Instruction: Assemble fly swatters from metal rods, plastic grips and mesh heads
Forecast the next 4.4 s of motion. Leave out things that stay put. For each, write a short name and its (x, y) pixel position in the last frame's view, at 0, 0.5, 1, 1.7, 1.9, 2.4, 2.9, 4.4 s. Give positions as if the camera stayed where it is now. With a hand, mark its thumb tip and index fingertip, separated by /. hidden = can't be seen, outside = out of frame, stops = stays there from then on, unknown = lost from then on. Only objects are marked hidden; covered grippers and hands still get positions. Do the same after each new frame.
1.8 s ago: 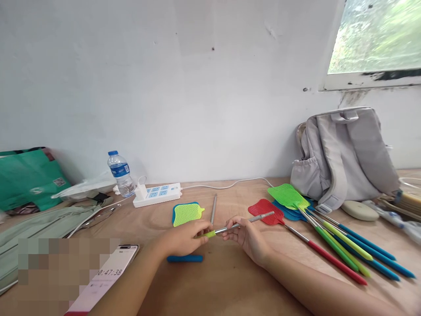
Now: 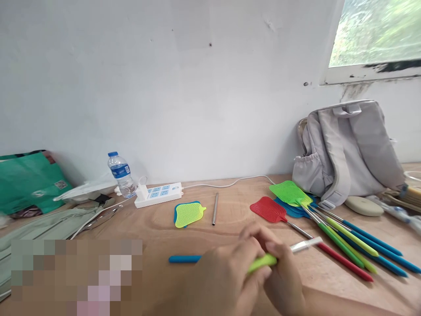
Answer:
lime green plastic grip: (257, 264) (257, 245) (256, 268) hidden hidden hidden (343, 211) (358, 215)
metal rod: (297, 248) (278, 223) (325, 243) (259, 210) (247, 210) (265, 209) (270, 228) (283, 226)
lime green mesh head: (189, 214) (189, 214) (189, 214) (193, 215) (194, 210) (192, 217) (201, 228) (217, 244)
left hand: (258, 270)/(262, 267) (252, 251)/(254, 259) (271, 267)/(266, 269) (186, 228)/(195, 212) (187, 216)/(192, 211) (188, 202)/(184, 197) (200, 206)/(201, 206) (226, 217)/(219, 214)
right hand: (262, 242)/(248, 244) (283, 199)/(289, 218) (340, 222)/(345, 240) (267, 224)/(254, 222) (265, 225)/(238, 218) (262, 216)/(256, 214) (271, 237)/(253, 233) (287, 222)/(294, 243)

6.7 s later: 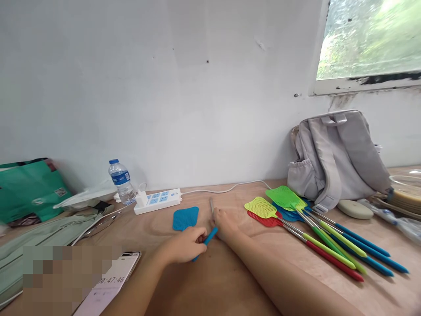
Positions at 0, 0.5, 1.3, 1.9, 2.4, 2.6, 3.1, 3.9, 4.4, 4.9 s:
blue plastic grip: (206, 242) (224, 233) (234, 246) (229, 236) (235, 246) (233, 246) (230, 235) (235, 246) (238, 248) (235, 234)
metal rod: (213, 212) (225, 202) (230, 193) (251, 212) (248, 222) (250, 221) (252, 212) (248, 220) (251, 226) (260, 218)
left hand: (202, 247)/(202, 248) (229, 237)/(223, 238) (237, 254)/(233, 253) (229, 238)/(231, 236) (233, 248)/(230, 258) (233, 247)/(230, 259) (228, 238)/(229, 247) (233, 248)/(231, 263) (236, 253)/(229, 265) (230, 237)/(228, 243)
right hand: (212, 222)/(212, 217) (226, 205)/(227, 211) (236, 225)/(233, 221) (259, 195)/(265, 209) (248, 212)/(255, 226) (247, 215)/(253, 229) (254, 197)/(262, 208) (253, 203)/(261, 221) (247, 214)/(256, 228) (241, 211)/(246, 222)

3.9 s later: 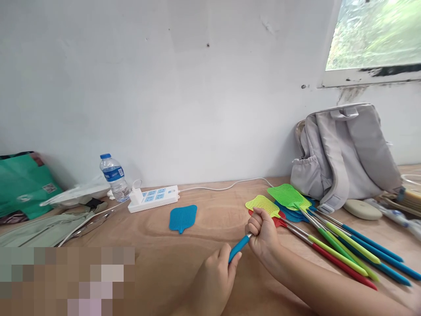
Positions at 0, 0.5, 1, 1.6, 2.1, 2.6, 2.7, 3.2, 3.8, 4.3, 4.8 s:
blue plastic grip: (237, 250) (242, 253) (238, 237) (232, 243) (231, 263) (235, 267) (236, 271) (237, 273) (237, 271) (242, 276) (245, 280)
metal rod: (257, 228) (254, 234) (262, 223) (245, 213) (225, 222) (216, 229) (214, 234) (209, 240) (211, 237) (215, 239) (219, 241)
blue mesh head: (183, 218) (183, 218) (183, 218) (183, 216) (173, 217) (186, 212) (185, 213) (185, 208) (188, 210) (193, 212) (194, 207)
left hand: (235, 253)/(232, 268) (238, 259)/(230, 271) (231, 240)/(229, 247) (184, 227)/(183, 228) (179, 228)/(188, 210) (191, 218)/(186, 219) (193, 220)/(188, 223) (196, 224)/(193, 224) (199, 216)/(197, 218) (207, 221)/(204, 223) (209, 221)/(208, 222)
right hand: (256, 203)/(265, 222) (250, 215)/(259, 230) (243, 212)/(249, 224) (230, 223)/(235, 219) (222, 248)/(217, 225) (223, 252)/(211, 220) (222, 256)/(208, 227) (221, 263)/(210, 238) (222, 257)/(214, 239) (220, 254)/(220, 249) (222, 257)/(230, 255)

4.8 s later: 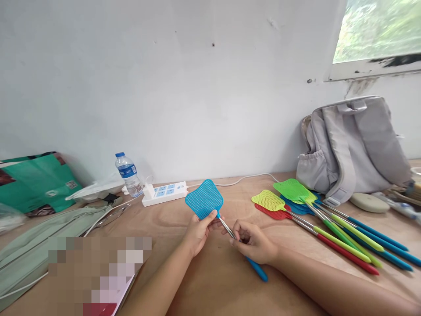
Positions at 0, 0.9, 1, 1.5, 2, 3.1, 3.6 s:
blue plastic grip: (253, 262) (279, 257) (283, 252) (309, 231) (325, 218) (348, 242) (348, 242)
metal rod: (228, 229) (251, 250) (257, 247) (266, 249) (297, 205) (307, 220) (307, 220)
blue mesh head: (205, 199) (201, 249) (205, 254) (212, 257) (275, 189) (270, 198) (270, 198)
left hand: (219, 212)/(217, 213) (210, 226)/(210, 206) (220, 232)/(218, 216) (229, 226)/(221, 217) (217, 219)/(215, 224) (252, 297)/(254, 305) (250, 292)/(253, 299)
right hand: (231, 244)/(239, 242) (263, 257)/(260, 253) (270, 255)/(266, 251) (275, 254)/(274, 256) (301, 208)/(305, 215) (258, 284)/(262, 285) (260, 283)/(262, 285)

